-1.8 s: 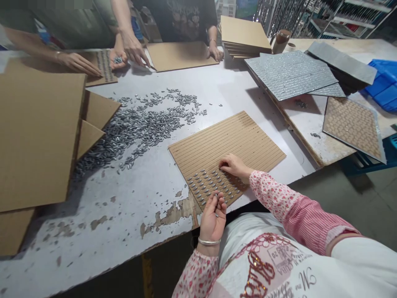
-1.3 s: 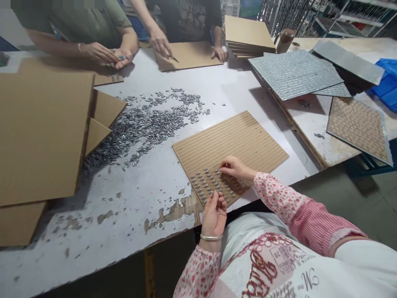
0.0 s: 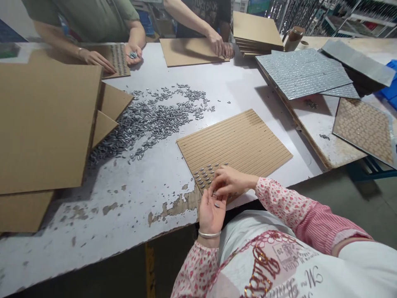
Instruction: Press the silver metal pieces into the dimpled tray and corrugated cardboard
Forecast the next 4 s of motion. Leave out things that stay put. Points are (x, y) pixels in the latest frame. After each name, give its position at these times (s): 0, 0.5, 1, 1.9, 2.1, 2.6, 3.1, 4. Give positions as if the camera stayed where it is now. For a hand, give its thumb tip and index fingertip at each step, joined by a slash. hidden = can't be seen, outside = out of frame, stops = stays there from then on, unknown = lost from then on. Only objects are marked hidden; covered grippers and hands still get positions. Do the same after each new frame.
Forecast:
left hand: (208, 189)/(215, 181) (212, 190)/(215, 186) (210, 190)/(213, 186) (179, 188)/(178, 186) (176, 189)/(173, 189) (205, 175)/(206, 174) (210, 169)/(210, 171) (205, 177)/(205, 177)
right hand: (215, 192)/(214, 189) (226, 160)/(223, 161) (224, 160)/(225, 160) (217, 161)/(215, 162) (217, 161)/(216, 162) (219, 159)/(220, 160) (232, 151)/(233, 152) (234, 152)/(234, 154)

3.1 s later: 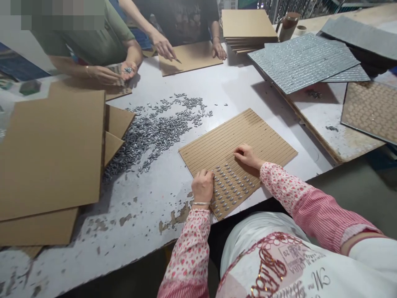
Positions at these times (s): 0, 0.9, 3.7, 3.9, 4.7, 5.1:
left hand: (213, 174)/(213, 176) (208, 183)/(208, 182) unknown
right hand: (233, 154)/(234, 155) (235, 155)/(235, 157) (230, 152)/(231, 152) (239, 156)/(238, 156) (244, 178)/(246, 181) (242, 172)/(245, 171)

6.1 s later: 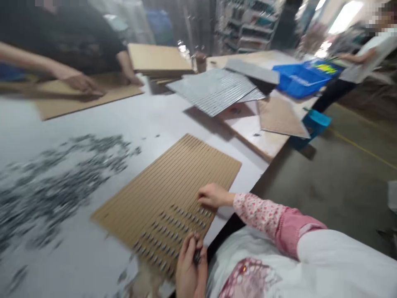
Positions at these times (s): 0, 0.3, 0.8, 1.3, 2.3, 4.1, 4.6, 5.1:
handful of silver metal pieces: (195, 262) (198, 261) (198, 259) (193, 253) (197, 253) hidden (194, 256) (192, 255)
right hand: (198, 204)/(198, 203) (196, 209)/(199, 207) (195, 209)/(197, 207) (190, 215)/(190, 216) (192, 207)/(192, 207) (188, 223)/(190, 221) (188, 206)/(192, 203) (188, 234)/(187, 230)

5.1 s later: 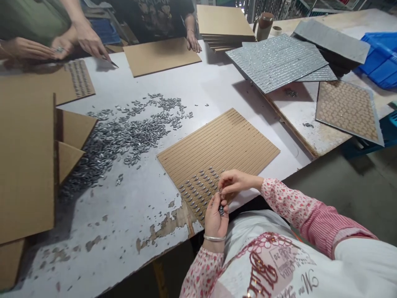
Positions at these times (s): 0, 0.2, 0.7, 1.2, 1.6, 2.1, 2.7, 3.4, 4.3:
handful of silver metal pieces: (221, 209) (220, 205) (222, 211) (220, 208) (218, 206) (221, 207) (218, 211) (213, 210) (218, 209)
left hand: (219, 194)/(220, 194) (218, 194)/(220, 191) (222, 197)/(220, 195) (218, 194)/(216, 193) (216, 196)/(217, 193) (220, 196)/(219, 193) (216, 195)/(215, 194) (211, 196)/(212, 196) (215, 195)/(216, 195)
right hand: (222, 192)/(220, 190) (221, 182)/(221, 183) (220, 168)/(220, 169) (219, 192)/(220, 190) (219, 164)/(217, 165) (216, 166)/(217, 167) (217, 185)/(218, 183) (218, 165)/(219, 164) (208, 174)/(208, 173)

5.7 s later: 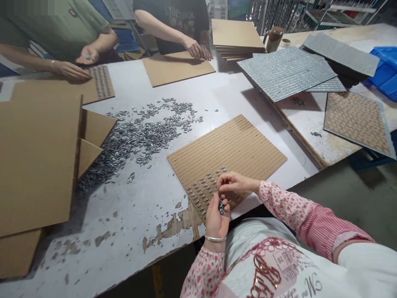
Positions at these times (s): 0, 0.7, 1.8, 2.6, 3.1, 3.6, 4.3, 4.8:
handful of silver metal pieces: (221, 208) (221, 208) (218, 208) (220, 209) (220, 211) (218, 215) (236, 211) (240, 214)
left hand: (218, 194)/(219, 191) (220, 197)/(219, 195) (216, 196)/(218, 194) (217, 199)/(220, 195) (218, 200)/(219, 199) (217, 203)/(218, 200) (229, 202)/(235, 193) (238, 205)/(240, 194)
right hand: (221, 188)/(219, 188) (214, 168)/(215, 169) (221, 163)/(222, 164) (208, 176)/(214, 173) (206, 176)/(215, 173) unknown

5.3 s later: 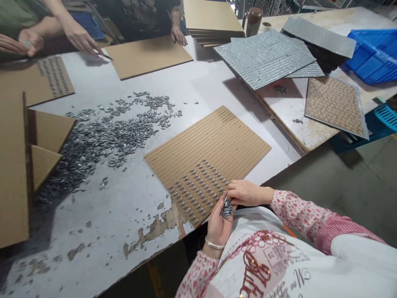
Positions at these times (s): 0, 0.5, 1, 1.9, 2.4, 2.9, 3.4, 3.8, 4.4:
right hand: (229, 204)/(230, 202) (237, 178)/(234, 179) (236, 180)/(235, 180) (232, 182)/(230, 183) (232, 177)/(231, 178) (229, 188)/(229, 186) (228, 177)/(231, 177) (231, 173)/(232, 173) (232, 176)/(235, 176)

